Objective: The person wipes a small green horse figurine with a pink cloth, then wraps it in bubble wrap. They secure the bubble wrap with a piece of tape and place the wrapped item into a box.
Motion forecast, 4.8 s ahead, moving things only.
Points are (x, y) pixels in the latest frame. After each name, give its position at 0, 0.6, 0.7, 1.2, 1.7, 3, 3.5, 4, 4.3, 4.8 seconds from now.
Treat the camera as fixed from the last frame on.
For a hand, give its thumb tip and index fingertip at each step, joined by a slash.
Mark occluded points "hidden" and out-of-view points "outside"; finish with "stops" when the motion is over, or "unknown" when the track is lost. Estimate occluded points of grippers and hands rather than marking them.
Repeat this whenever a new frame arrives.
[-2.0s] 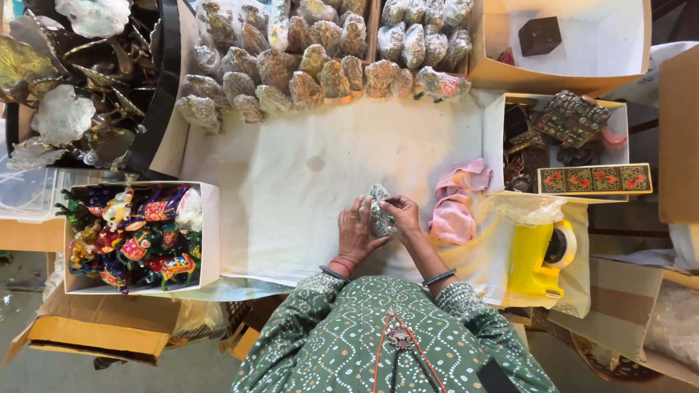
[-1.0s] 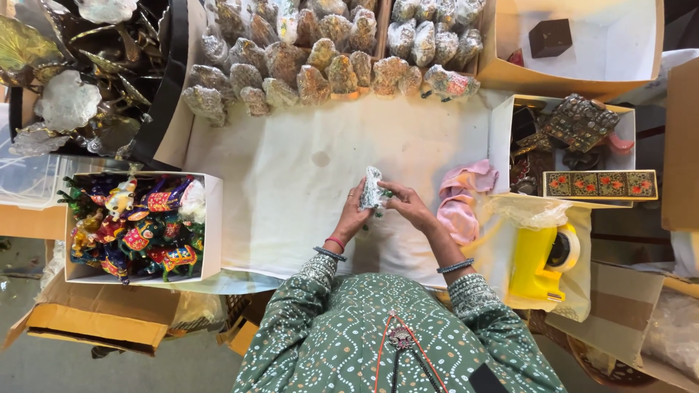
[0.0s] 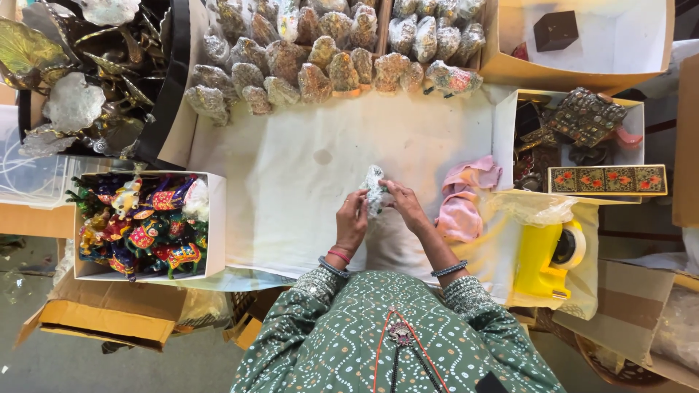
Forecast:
green horse figurine in bubble wrap: (375, 191) (373, 188) (373, 189) (374, 191) (374, 190) (362, 200) (356, 203) (361, 202) (364, 199) (376, 189)
left hand: (367, 201)/(366, 190) (377, 206)/(367, 203) (366, 204)/(363, 201) (372, 217)/(369, 206) (372, 207)/(377, 194) (359, 190)/(365, 185) (351, 188)/(360, 188) (358, 192)/(365, 185) (364, 188)/(370, 182) (377, 187)/(378, 165)
right hand: (391, 182)/(379, 182) (381, 189)/(378, 182) (380, 188)/(378, 182) (379, 190)/(380, 181) (385, 190)/(380, 182) (374, 212)/(374, 192) (368, 213)/(359, 206) (363, 203)/(372, 188) (366, 201)/(369, 187) (385, 183)/(389, 162)

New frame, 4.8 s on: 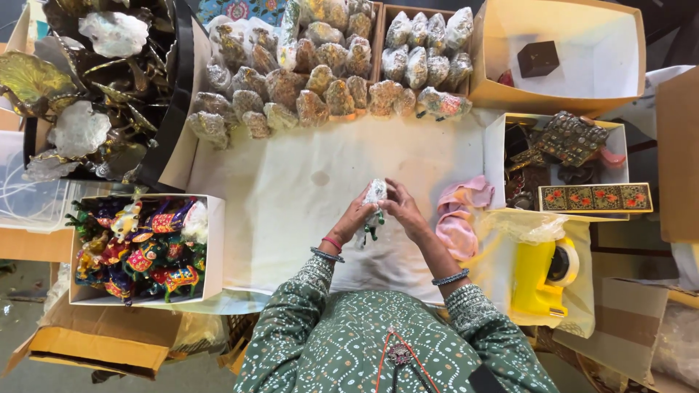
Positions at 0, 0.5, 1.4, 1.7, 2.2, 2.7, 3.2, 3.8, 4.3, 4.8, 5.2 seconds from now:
green horse figurine in bubble wrap: (375, 206) (382, 211) (374, 215) (373, 216) (374, 218) (380, 216) (365, 203) (364, 197) (355, 200) (346, 208) (353, 199)
left hand: (375, 204)/(376, 183) (381, 210)/(363, 192) (372, 201)/(373, 197) (369, 203)/(357, 197) (366, 227)/(369, 214) (374, 231)/(383, 213) (365, 212)/(366, 206) (364, 214)/(368, 198) (362, 213)/(366, 201) (353, 218)/(355, 210) (356, 211)/(361, 201)
right hand: (382, 200)/(386, 180) (385, 203)/(377, 195) (382, 216)/(385, 206) (384, 220)/(383, 212) (380, 224)/(380, 218) (384, 218)/(392, 211) (383, 213)/(380, 199) (368, 213)/(370, 196) (360, 216)/(360, 198) (360, 219)/(362, 206) (375, 223)/(370, 212)

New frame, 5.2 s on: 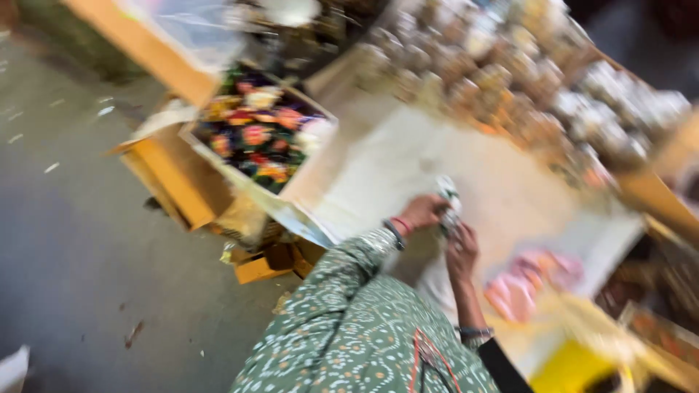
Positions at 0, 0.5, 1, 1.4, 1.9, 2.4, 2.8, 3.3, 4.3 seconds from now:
right hand: (454, 236)/(456, 225) (442, 237)/(455, 226) (447, 221)/(460, 220) (448, 226)/(452, 226) (451, 246)/(456, 237) (459, 231)/(461, 222) (450, 227)/(455, 229) (449, 243)/(448, 225) (440, 234)/(434, 235)

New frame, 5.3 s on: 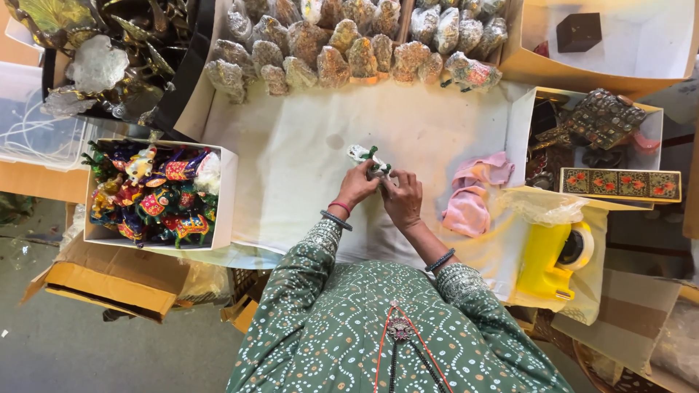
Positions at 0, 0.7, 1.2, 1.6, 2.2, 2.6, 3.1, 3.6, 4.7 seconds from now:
left hand: (378, 177)/(378, 167) (376, 178)/(376, 165) (375, 175)/(374, 163) (372, 177)/(374, 168) (373, 180)/(376, 160) (372, 178)/(374, 166) (374, 175)/(375, 165) (359, 179)/(357, 163) (369, 173)/(369, 172)
right hand: (382, 187)/(381, 175) (387, 180)/(387, 162) (379, 187)/(377, 168) (391, 188)/(391, 172) (389, 181)/(380, 167) (397, 178)/(396, 164) (381, 186)/(380, 166) (381, 181)/(383, 170) (372, 197)/(372, 173)

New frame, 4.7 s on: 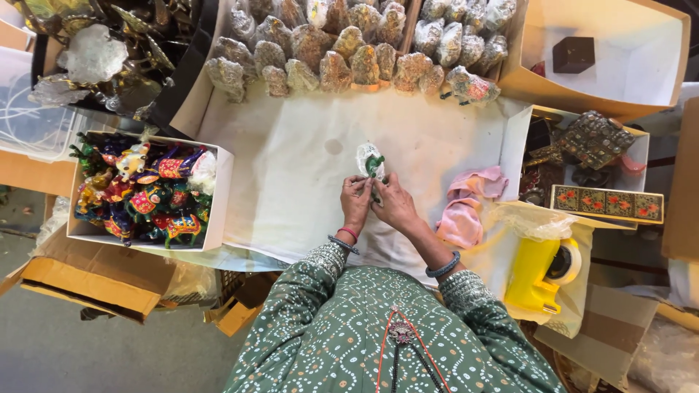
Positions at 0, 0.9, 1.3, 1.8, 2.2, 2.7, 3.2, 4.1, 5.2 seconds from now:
green horse figurine in bubble wrap: (371, 167) (376, 161) (382, 163) (379, 166) (381, 165) (380, 166) (385, 171) stops
left hand: (370, 179)/(370, 178) (372, 178)/(371, 178) (367, 174)/(365, 165) (365, 179)/(361, 170) (373, 179)/(368, 176) (371, 179)/(370, 176) (373, 185)/(373, 180) (371, 219)/(363, 192) (373, 191)/(373, 190)
right hand: (372, 204)/(373, 179) (381, 172)/(385, 163) (379, 174)/(378, 174) (380, 176)/(379, 172) (381, 177)/(382, 173) (380, 176)/(379, 175) (382, 181)/(382, 180) stops

